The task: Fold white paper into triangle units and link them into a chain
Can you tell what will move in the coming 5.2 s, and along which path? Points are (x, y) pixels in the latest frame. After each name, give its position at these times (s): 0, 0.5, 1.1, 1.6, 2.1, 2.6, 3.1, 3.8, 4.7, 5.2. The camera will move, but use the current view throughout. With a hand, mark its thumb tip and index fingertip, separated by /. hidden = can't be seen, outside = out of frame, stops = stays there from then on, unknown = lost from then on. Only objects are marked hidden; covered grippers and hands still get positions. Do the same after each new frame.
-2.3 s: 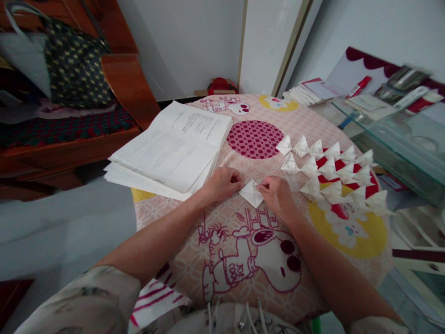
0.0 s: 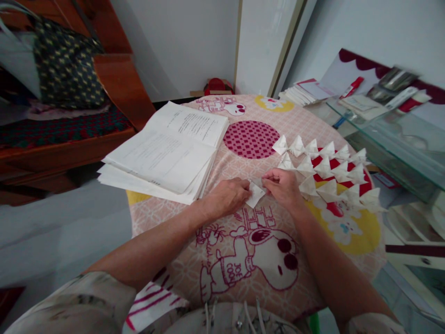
folded white paper piece: (255, 194) (250, 197) (247, 196) (255, 194) (262, 189) (258, 193) (252, 200) (251, 191) (262, 173) (243, 202)
left hand: (246, 197)/(244, 201) (241, 195)/(239, 203) (241, 183)/(240, 187) (253, 185)/(243, 190) (256, 188)/(248, 191) (259, 190)/(250, 196) (258, 183)/(245, 191) (254, 174)/(240, 184) (250, 183)/(245, 187) (236, 182)/(242, 184)
right hand: (264, 182)/(261, 183) (251, 191)/(249, 190) (250, 191)/(250, 190) (256, 183)/(260, 181) (259, 187)/(259, 187) (255, 193)/(256, 194) (250, 197)/(251, 201) (253, 187)/(252, 192) (262, 179)/(262, 183) (254, 205)/(253, 212)

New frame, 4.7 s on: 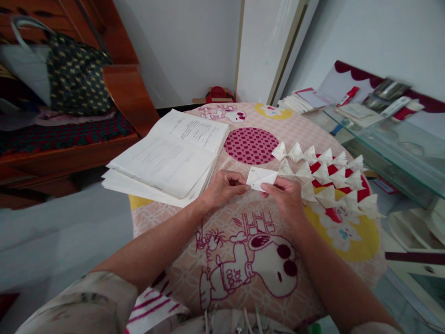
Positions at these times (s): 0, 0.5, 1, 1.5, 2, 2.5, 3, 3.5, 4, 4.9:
folded white paper piece: (261, 179) (243, 207) (247, 206) (249, 204) stops
left hand: (250, 189)/(246, 192) (236, 188)/(242, 190) (242, 220)/(247, 212) (242, 204)/(241, 208) (241, 200)/(239, 203) (241, 201)/(237, 203) (242, 200)/(238, 203) (241, 200)/(247, 200) (241, 207)/(249, 213) (246, 209)/(248, 215)
right hand: (262, 185)/(262, 188) (254, 210)/(253, 217) (255, 214)/(257, 223) (257, 209)/(258, 216) (257, 205)/(260, 212) (257, 205)/(261, 212) (257, 206)/(261, 212) (256, 206)/(262, 212) (260, 206)/(263, 210) (256, 206)/(257, 206)

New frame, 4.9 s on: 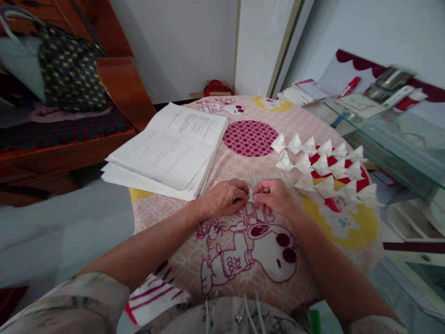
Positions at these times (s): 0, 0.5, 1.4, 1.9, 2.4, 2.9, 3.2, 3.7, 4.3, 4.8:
folded white paper piece: (251, 196) (249, 197) (246, 194) (254, 193) (259, 212) (253, 212) (253, 210) (262, 215) (263, 210) (260, 210)
left hand: (245, 201)/(247, 207) (243, 198)/(248, 202) (236, 193)/(248, 187) (250, 201)/(246, 202) (264, 221)/(252, 219) (249, 205)/(239, 212) (248, 203)/(241, 210) (258, 215)/(253, 217) (260, 219)/(255, 213) (259, 219)/(250, 214)
right hand: (255, 198)/(256, 198) (254, 202)/(253, 201) (253, 201)/(253, 192) (256, 200)/(262, 201) (259, 220)/(258, 221) (252, 225)/(250, 228) (258, 223)/(254, 229) (264, 215)/(259, 217) (264, 212)/(260, 221) (257, 218)/(255, 227)

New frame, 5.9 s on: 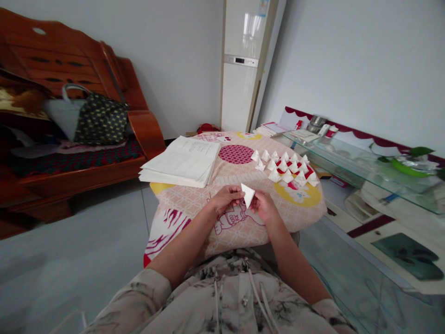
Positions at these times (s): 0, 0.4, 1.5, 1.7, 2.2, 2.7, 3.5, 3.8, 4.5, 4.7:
left hand: (248, 196)/(244, 197) (248, 197)/(245, 200) (248, 192)/(248, 187) (247, 190)/(246, 187) (247, 191)/(247, 188) (245, 190)/(246, 189) (246, 190)/(244, 192) (242, 187)/(240, 189) (241, 190)/(239, 191) (242, 191)/(240, 193)
right hand: (250, 191)/(247, 197) (250, 191)/(249, 196) (255, 188)/(251, 188) (249, 191)/(248, 188) (247, 191)/(249, 190) (247, 192)/(248, 190) (248, 192)/(248, 191) (253, 189)/(250, 192) (249, 189)/(246, 199) (246, 190)/(244, 198)

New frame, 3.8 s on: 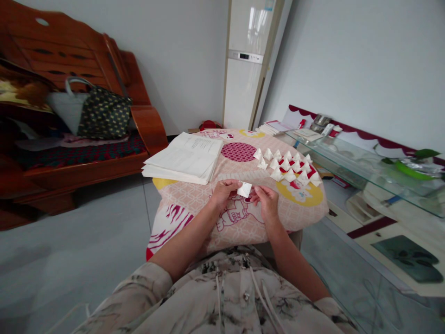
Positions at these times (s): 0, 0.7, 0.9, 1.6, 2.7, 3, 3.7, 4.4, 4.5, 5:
folded white paper piece: (245, 190) (244, 192) (244, 194) (244, 195) (248, 191) (246, 188) (243, 192) (244, 199) (245, 199) (248, 196)
left hand: (245, 184)/(242, 187) (244, 187)/(241, 189) (245, 188)/(243, 191) (245, 187)/(243, 192) (248, 189)/(250, 182) (248, 187)/(244, 189) (245, 184)/(241, 192) (249, 191)/(242, 197) stops
right hand: (255, 187)/(252, 190) (252, 187)/(248, 196) (249, 188)/(246, 196) (247, 191)/(246, 198) (252, 190)/(252, 201) (251, 189)/(248, 200) (246, 193)/(246, 200) (247, 191)/(246, 200) (248, 191)/(247, 200) (251, 190)/(250, 197)

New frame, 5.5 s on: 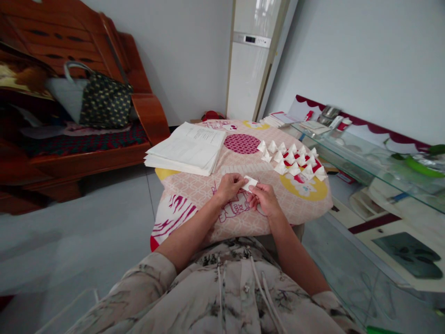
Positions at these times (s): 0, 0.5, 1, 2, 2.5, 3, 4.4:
folded white paper piece: (250, 184) (246, 186) (243, 191) (249, 180) (250, 181) (248, 183) (242, 189)
right hand: (249, 187)/(249, 192) (246, 190)/(248, 198) (244, 194)/(246, 201) (250, 185)/(250, 192) (251, 186)/(250, 194) (248, 188)/(247, 195) (242, 193)/(241, 191)

